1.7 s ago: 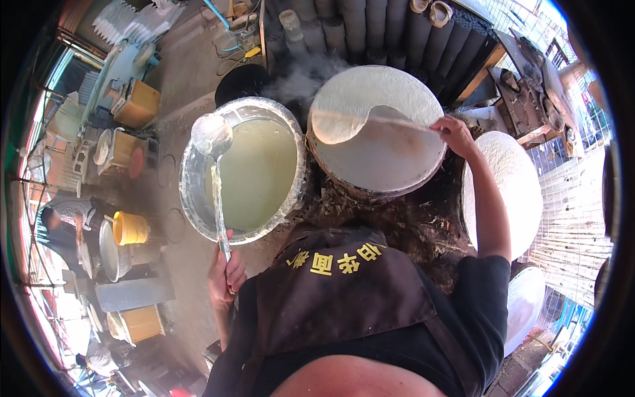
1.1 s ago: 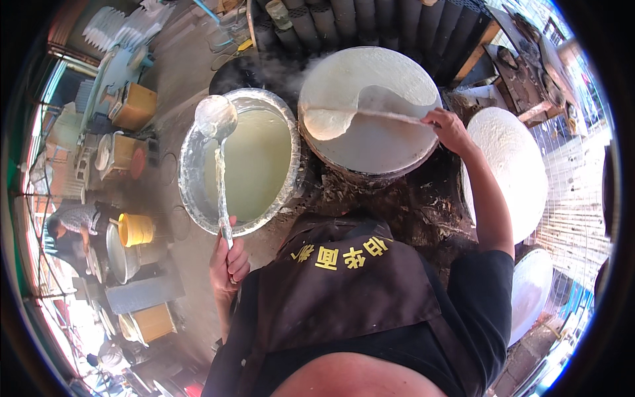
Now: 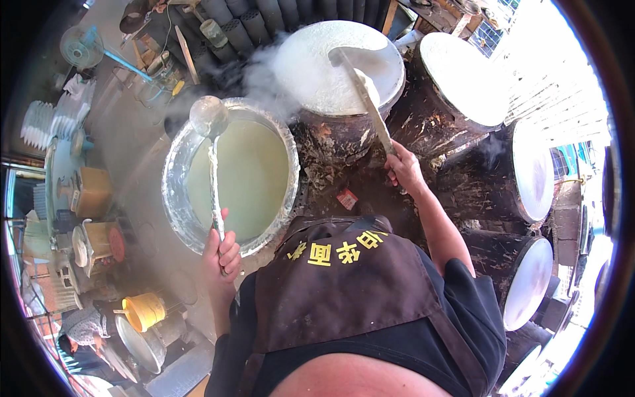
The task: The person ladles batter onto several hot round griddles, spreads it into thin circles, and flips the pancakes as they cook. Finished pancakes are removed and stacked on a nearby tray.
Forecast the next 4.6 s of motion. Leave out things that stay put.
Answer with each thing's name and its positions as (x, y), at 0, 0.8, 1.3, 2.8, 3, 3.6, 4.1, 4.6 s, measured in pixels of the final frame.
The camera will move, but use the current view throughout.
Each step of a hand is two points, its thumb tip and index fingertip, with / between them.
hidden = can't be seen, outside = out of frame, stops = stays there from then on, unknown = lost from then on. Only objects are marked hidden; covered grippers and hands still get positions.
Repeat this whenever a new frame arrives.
long-handled metal ladle: (213, 169) (233, 147) (243, 134) (295, 98) (299, 102) (311, 85) (362, 80) (241, 90)
long flat batter spreader: (369, 105) (374, 105) (365, 69) (349, 60) (366, 49) (358, 68) (347, 91) (333, 111)
left hand: (210, 231)/(224, 214) (230, 220)/(243, 200) (238, 214)/(254, 194) (277, 183)/(294, 166) (281, 185)/(298, 169) (306, 115)/(310, 114) (380, 99)/(377, 104) (237, 150)/(251, 131)
right hand: (389, 157)/(384, 139) (402, 140)/(399, 125) (403, 103)/(396, 91) (375, 100)/(367, 84) (384, 87)/(374, 72) (393, 106)/(383, 90) (370, 143)/(365, 122) (377, 143)/(368, 126)

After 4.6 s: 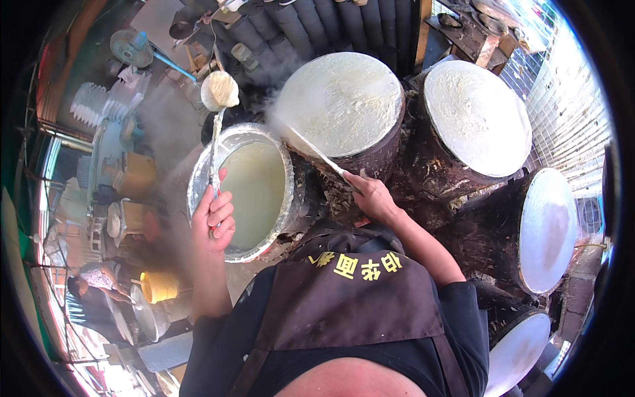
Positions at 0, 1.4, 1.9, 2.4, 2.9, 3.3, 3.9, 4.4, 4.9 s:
long-handled metal ladle: (216, 142) (267, 214) (259, 232) (171, 204) (210, 220) (220, 207) (366, 189) (532, 259) (537, 215)
long flat batter spreader: (317, 152) hidden (320, 237) (282, 205) (239, 192) (285, 197) (431, 230) (516, 306) (515, 283)
left hand: (209, 189)/(224, 174) (258, 242)/(262, 233) (250, 256)/(261, 251) (182, 256)/(189, 235) (210, 242)/(215, 233) (209, 242)/(219, 232) (304, 235)/(326, 217) (502, 274)/(510, 263) (517, 200)/(531, 199)
right hand: (360, 186)/(351, 168) (194, 339)/(178, 332) (355, 274)/(351, 260) (327, 246)/(322, 235) (277, 224)/(272, 208) (305, 234)/(304, 215) (415, 296)/(428, 279) (465, 348)/(486, 342) (466, 308)/(484, 308)

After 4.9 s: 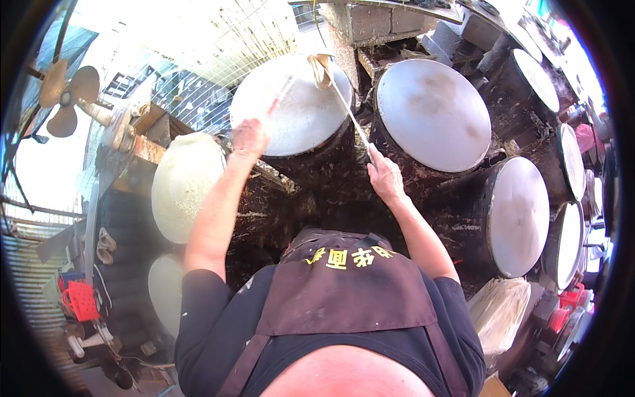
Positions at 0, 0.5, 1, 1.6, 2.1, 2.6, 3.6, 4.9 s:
long-handled metal ladle: (281, 96) (223, 78) (178, 133) (146, 173) (148, 186) (177, 177) (158, 195) (166, 199)
long flat batter spreader: (348, 111) (344, 97) (309, 87) (316, 93) (304, 100) (289, 108) (293, 78) (289, 121)
left hand: (263, 123)/(267, 104) (218, 135)/(217, 115) (176, 195)/(178, 213) (165, 234)/(173, 248) (181, 256)/(178, 229) (206, 254)/(204, 227) (203, 277)/(201, 248) (216, 289)/(214, 254)
right hand: (368, 166)/(370, 145) (345, 170)/(351, 148) (315, 139)/(316, 122) (323, 128)/(319, 110) (319, 126)/(312, 110) (319, 125)/(307, 112) (330, 94)/(317, 84) (343, 95)/(334, 97)

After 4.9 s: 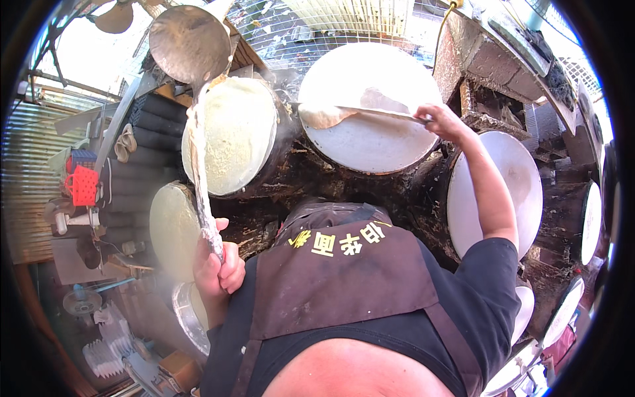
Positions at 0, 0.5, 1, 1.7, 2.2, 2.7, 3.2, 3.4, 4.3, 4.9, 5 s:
long-handled metal ladle: (198, 139) (220, 138) (189, 142) (236, 147) (270, 142) (301, 125) (302, 128) (301, 133) (299, 153) (302, 163) (303, 157)
long flat batter spreader: (365, 111) (401, 140) (312, 128) (366, 162) (401, 161) (405, 141) (410, 118) (430, 136) (397, 130) (404, 113) (396, 119)
left hand: (207, 255)/(221, 217) (213, 246)/(232, 210) (178, 224)/(199, 189) (202, 216)/(228, 195) (223, 222)/(252, 198) (239, 221)/(271, 195) (244, 218)/(273, 194) (249, 212)/(275, 190) (254, 209)/(277, 199) (268, 199)/(288, 196) (272, 191)/(291, 188)
right hand: (431, 122)/(420, 118) (456, 163)/(449, 154) (320, 178)/(324, 161) (365, 208)/(373, 192) (400, 207)/(407, 191) (417, 179)/(422, 168) (413, 167)/(419, 151) (415, 178)/(426, 158) (403, 168)/(408, 147) (422, 162)/(419, 141) (422, 170)/(418, 149)

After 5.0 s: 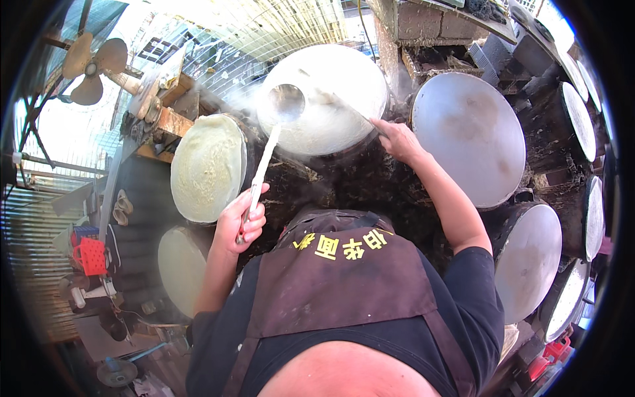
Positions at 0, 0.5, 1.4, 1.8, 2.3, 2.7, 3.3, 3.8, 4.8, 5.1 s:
long-handled metal ladle: (267, 155) (281, 110) (263, 175) (261, 206) (226, 257) (203, 292) (208, 281) (210, 279) (197, 296) (216, 284)
long flat batter spreader: (342, 101) (348, 132) (329, 147) (345, 142) (280, 192) (235, 196) (185, 289) (221, 327) (217, 343) (215, 336)
large thin round pancake: (208, 168) (208, 168) (208, 168) (208, 168) (208, 168) (208, 168) (208, 168) (208, 168) (233, 193) (318, 264)
left hand: (249, 192)/(265, 186) (278, 149)/(279, 141) (246, 224)/(253, 205) (256, 244)/(261, 224) (226, 300)/(229, 277) (210, 329)/(209, 311) (205, 312)/(214, 298) (213, 319)/(220, 302) (205, 340)/(208, 326) (210, 331)/(215, 313)
right hand: (385, 136)/(373, 119) (369, 184)/(370, 162) (373, 183)/(361, 165) (381, 177)/(370, 156) (314, 218)/(300, 200) (290, 226)/(268, 214) (243, 290)/(215, 282) (253, 162)/(237, 152) (267, 214)/(267, 215) (330, 295)/(331, 296)

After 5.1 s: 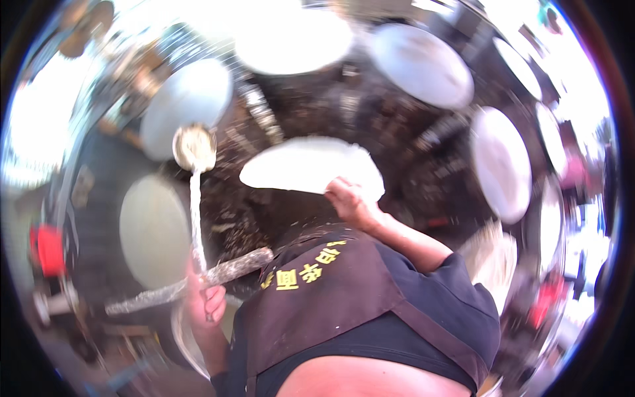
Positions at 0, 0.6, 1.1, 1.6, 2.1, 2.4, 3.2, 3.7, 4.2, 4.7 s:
long-handled metal ladle: (195, 203) (289, 192) (397, 228) (423, 283) (297, 350) (214, 362) (251, 341) (243, 394) outside (169, 321)
long flat batter spreader: (193, 284) (218, 276) (318, 346) (365, 389) outside (221, 346) (259, 318) (265, 344) (267, 372) (196, 220)
large thin round pancake: (312, 167) (475, 260) (486, 283) (491, 280) hidden hidden hidden hidden hidden hidden
left hand: (187, 273)/(191, 253) (194, 255)/(236, 247) (299, 341)/(343, 312) (352, 392)/(383, 356) outside/(294, 366) (259, 381)/(237, 371) (275, 358)/(262, 348) outside outside (213, 359)/(190, 337)
right hand: (332, 193)/(333, 194) (500, 286)/(496, 286) (487, 320)/(487, 319) (506, 319)/(509, 321) (358, 382)/(326, 384) (315, 352)/(293, 346) (328, 327)/(308, 315) (333, 326)/(304, 330) (317, 345)/(291, 346) (292, 249)/(265, 232)

